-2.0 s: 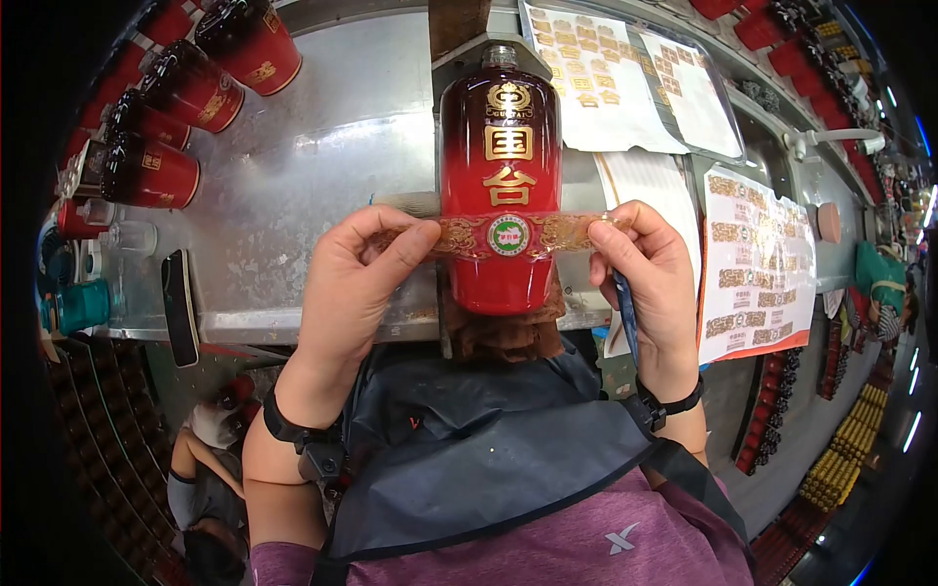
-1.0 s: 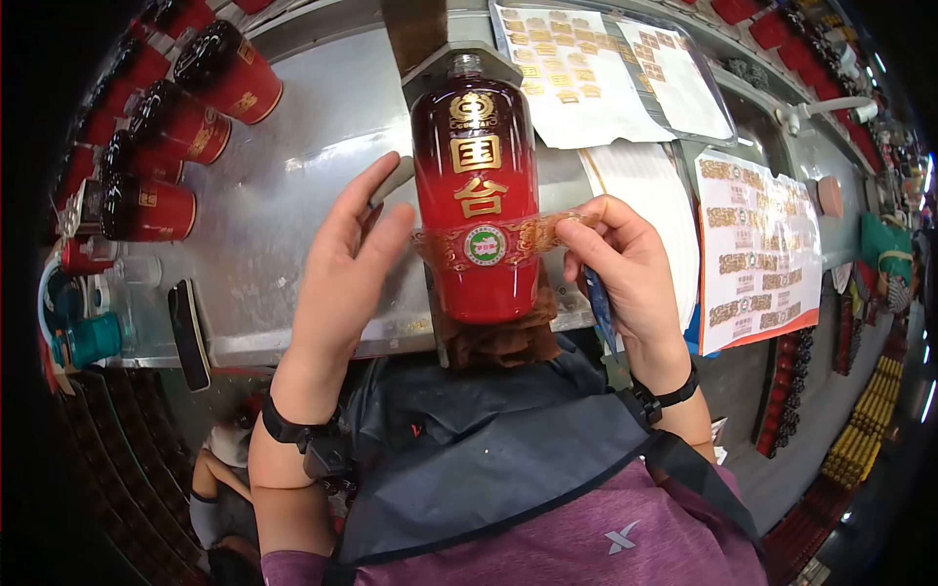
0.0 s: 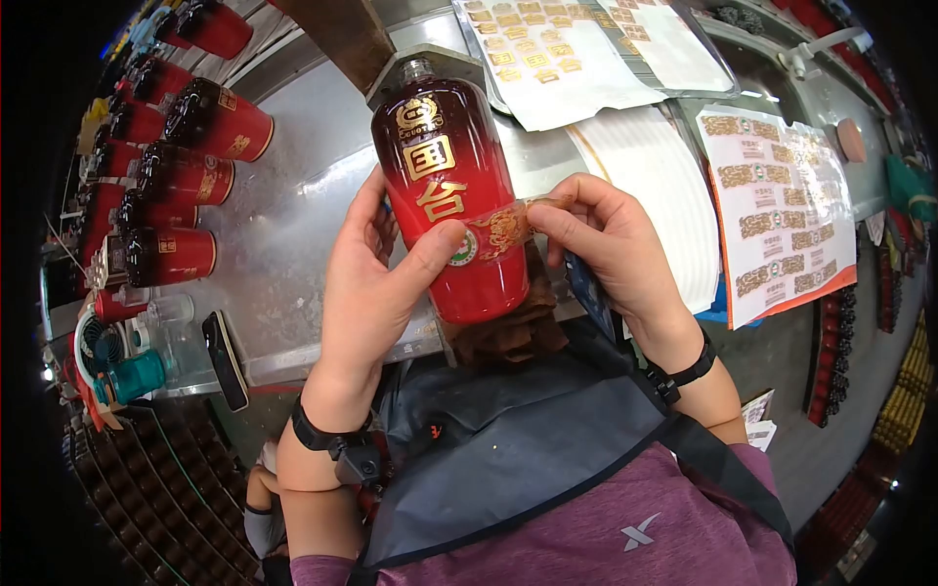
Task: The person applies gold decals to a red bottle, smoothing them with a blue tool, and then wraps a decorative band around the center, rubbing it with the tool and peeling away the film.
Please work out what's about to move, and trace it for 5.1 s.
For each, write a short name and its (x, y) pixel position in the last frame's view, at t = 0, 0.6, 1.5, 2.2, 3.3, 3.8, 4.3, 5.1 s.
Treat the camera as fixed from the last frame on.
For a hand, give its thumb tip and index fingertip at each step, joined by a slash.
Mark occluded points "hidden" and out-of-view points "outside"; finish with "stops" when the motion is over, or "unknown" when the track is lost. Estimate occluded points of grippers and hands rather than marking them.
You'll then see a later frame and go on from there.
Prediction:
blue plastic squeegee: (588, 293) (587, 295) (587, 294) (592, 290) (533, 214) (543, 235) (577, 177) (516, 313)
left hand: (463, 227)/(413, 163) (498, 324)/(370, 168) (464, 235)/(421, 165) (458, 232)/(421, 170) (446, 230)/(423, 177) (437, 233)/(422, 179) (439, 254)/(407, 175) (480, 296)/(363, 168)
right hand: (535, 213)/(538, 217) (533, 219)/(532, 221) (524, 222)/(524, 228) (529, 215)/(528, 224) (551, 216)/(533, 179) (574, 217)/(568, 198) (574, 193)/(569, 159) (562, 321)/(524, 294)

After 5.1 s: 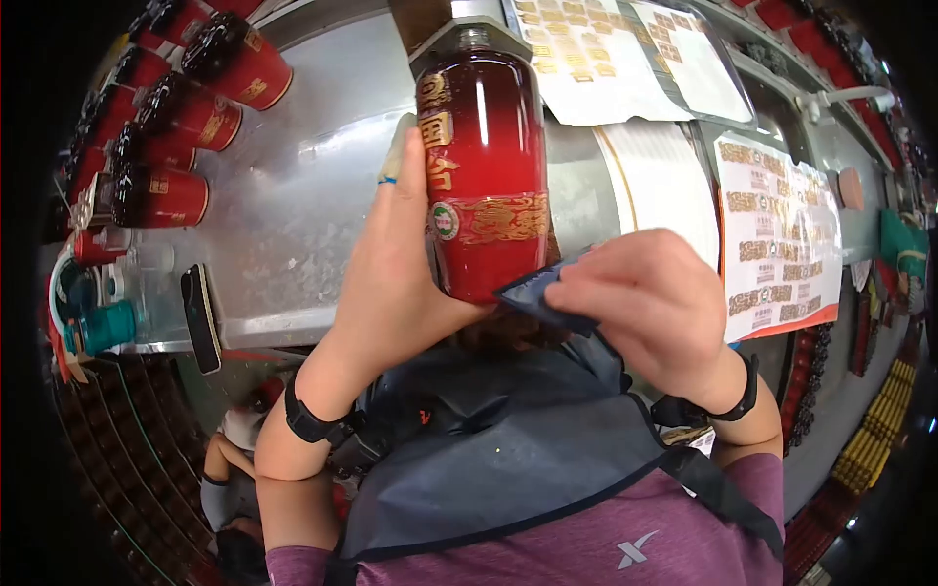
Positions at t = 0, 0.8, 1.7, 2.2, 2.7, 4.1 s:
blue plastic squeegee: (548, 296) (593, 228) (594, 217) (597, 214) (595, 209) (560, 210)
left hand: (499, 277)/(411, 122) (490, 317)/(428, 170) (522, 308)/(521, 213) (536, 300)/(541, 211) (519, 313)/(514, 223) (513, 287)/(469, 152)
right hand: (589, 310)/(563, 277) (606, 220)/(601, 188) (603, 205)/(578, 174) (606, 200)/(584, 170) (608, 193)/(586, 169) (576, 224)/(570, 180)

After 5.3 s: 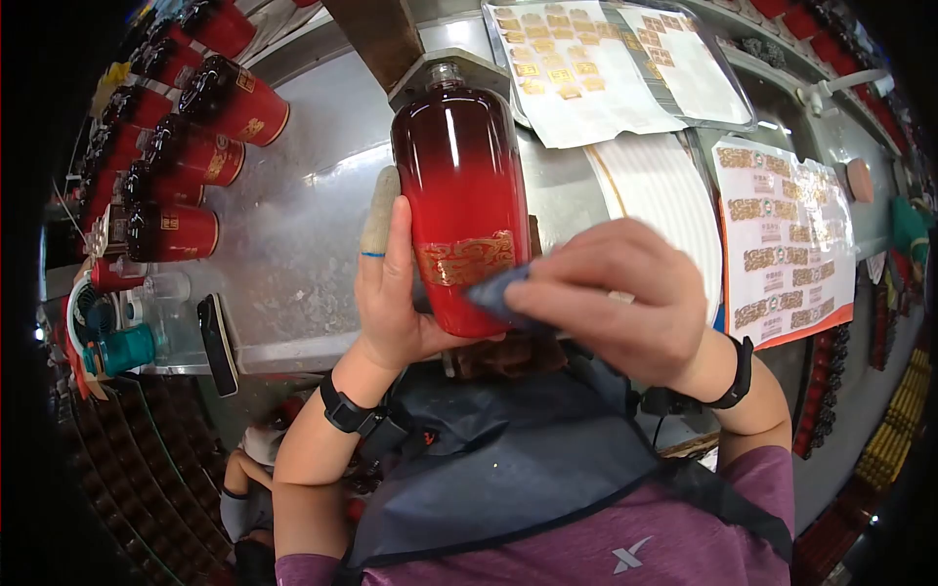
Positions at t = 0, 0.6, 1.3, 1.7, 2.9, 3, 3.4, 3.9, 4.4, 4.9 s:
red glass bottle with gold lettering: (462, 202) (463, 198) (455, 207) (444, 209) (426, 223) (423, 224) (426, 223) (429, 220) (443, 212) (456, 208)
gold decorative band decal with green emblem: (465, 259) (468, 256) (469, 256) (467, 259) (447, 267) (438, 268) (463, 268) (448, 270) (448, 262) (472, 258)
blue plastic squeegee: (506, 296) (478, 319) (605, 251) (562, 255) (549, 223) (566, 227) (568, 244) (577, 243) (584, 242) (595, 246)
left hand: (493, 310)/(395, 199) (495, 300)/(390, 180) (475, 320)/(394, 182) (463, 323)/(392, 201) (439, 285)/(405, 269) (437, 288)/(403, 271) (446, 277)/(422, 279) (427, 264)/(402, 262) (466, 246)/(378, 146) (430, 249)/(398, 181)
right hand: (569, 282)/(536, 257) (525, 348)/(485, 330) (605, 259)/(605, 220) (561, 247)/(559, 220) (542, 216)/(549, 168) (561, 212)/(566, 169) (569, 223)/(569, 190) unknown

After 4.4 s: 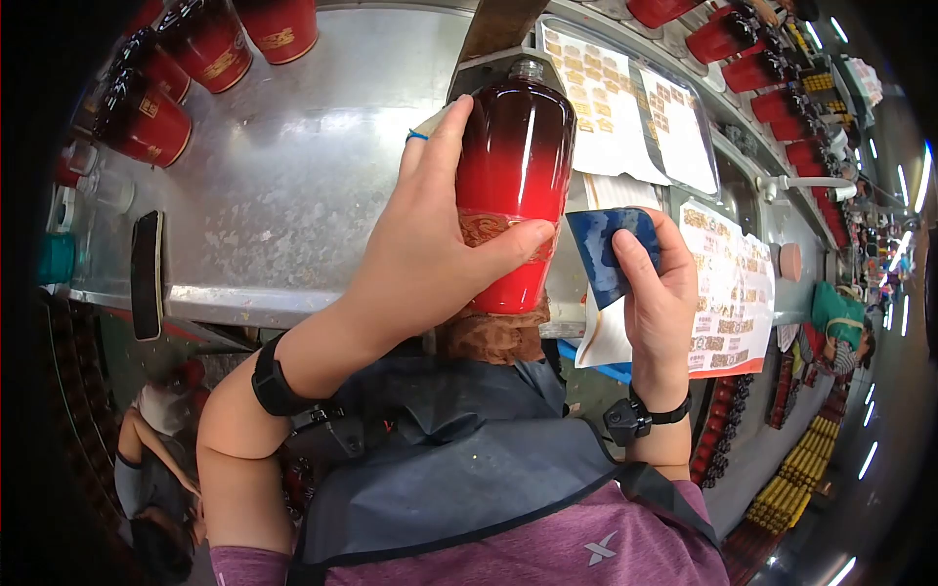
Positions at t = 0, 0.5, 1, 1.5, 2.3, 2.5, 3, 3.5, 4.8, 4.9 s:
gold decorative band decal with green emblem: (501, 234) (510, 238) (504, 235) (524, 239) (535, 239) (536, 240) (534, 239) (529, 242) (524, 241) (529, 254)
blue plastic squeegee: (610, 251) (612, 256) (611, 257) (617, 255) (618, 258) (618, 259) (610, 260) (574, 299) (583, 245) (612, 229)
left hand: (525, 224)/(468, 104) (484, 217)/(447, 146) (491, 285)/(449, 152) (496, 312)/(449, 141) (520, 234)/(463, 125) (520, 235)/(465, 126) (524, 231)/(464, 127) (507, 224)/(459, 136) (510, 252)/(461, 135) (519, 298)/(452, 139)

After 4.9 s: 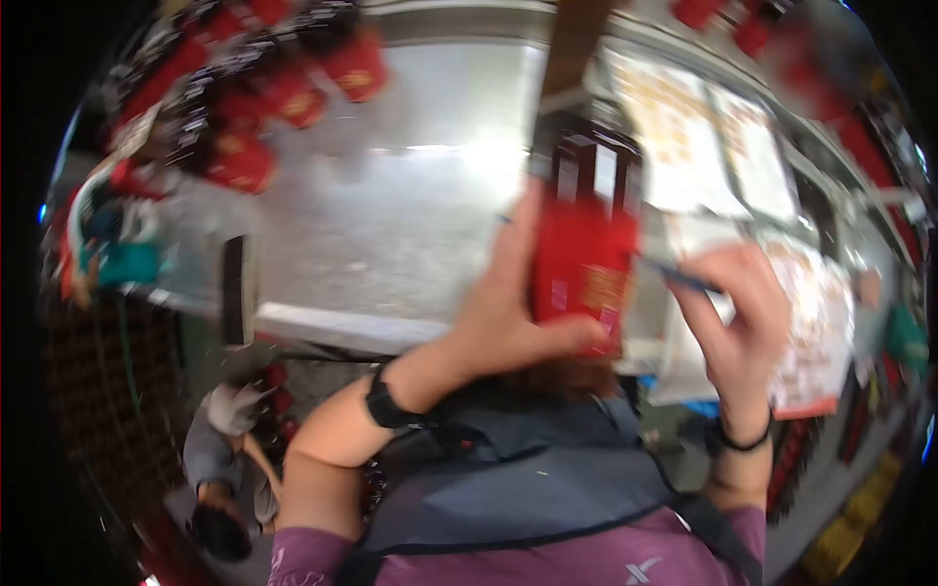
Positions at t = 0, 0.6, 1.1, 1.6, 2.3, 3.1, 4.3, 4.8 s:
gold decorative band decal with green emblem: (602, 297) (602, 295) (604, 286) (593, 284) (589, 281) (576, 278) stops
blue plastic squeegee: (680, 275) (627, 287) (583, 334) (573, 367) (633, 337) (600, 303) (596, 316) (599, 335)
left hand: (592, 339)/(528, 184) (580, 353)/(532, 195) (577, 339)/(537, 195) (572, 343)/(527, 191) (568, 348)/(530, 194) (560, 337)/(530, 194) (570, 332)/(546, 196) (565, 325)/(546, 204)
right hand: (674, 303)/(669, 276) (646, 350)/(621, 317) (619, 367)/(588, 338) (620, 396)/(591, 371) (638, 379)/(618, 345) (622, 355)/(592, 324) (609, 376)/(583, 335) (611, 387)/(587, 343)

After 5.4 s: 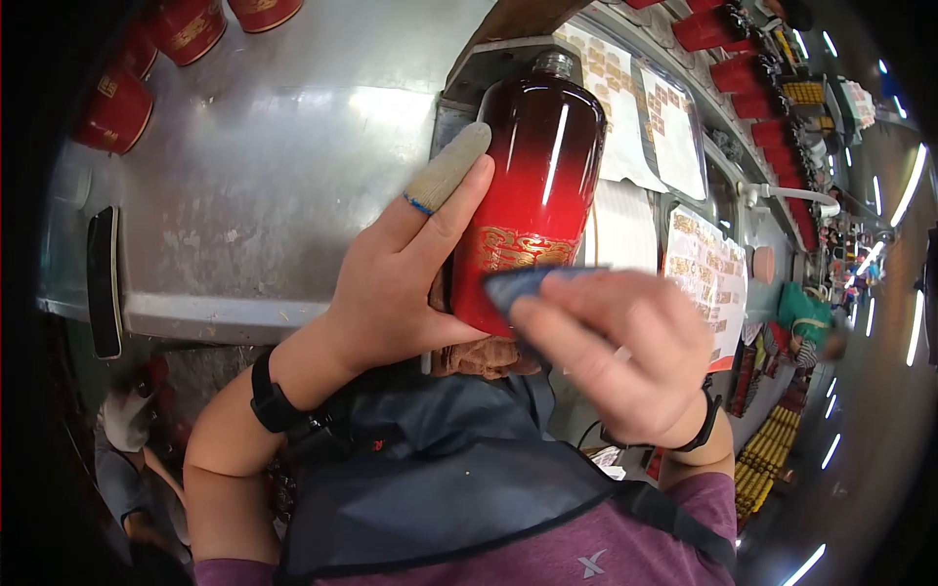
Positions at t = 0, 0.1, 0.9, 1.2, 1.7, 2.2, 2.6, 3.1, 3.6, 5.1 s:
gold decorative band decal with green emblem: (525, 252) (523, 247) (521, 252) (517, 254) (517, 252) (522, 256) (522, 256) (527, 256) (522, 256) (548, 259)
blue plastic squeegee: (531, 296) (539, 281) (534, 310) (576, 254) (621, 269) (565, 297) (556, 299) (547, 319) (650, 198) (539, 319)
left hand: (494, 309)/(499, 162) (497, 310)/(497, 160) (490, 317)/(476, 152) (487, 315)/(474, 154) (483, 320)/(469, 154) (504, 321)/(474, 146) (505, 320)/(474, 143) (501, 316)/(485, 146) (500, 319)/(495, 181) (498, 320)/(493, 163)
right hand: (567, 349)/(546, 305) (577, 332)/(562, 287) (588, 336)/(573, 291) (600, 318)/(586, 264) (616, 278)/(624, 242) (599, 328)/(601, 285) (599, 343)/(596, 296) (589, 354)/(575, 306) (616, 234)/(618, 189) (601, 285)/(587, 249)

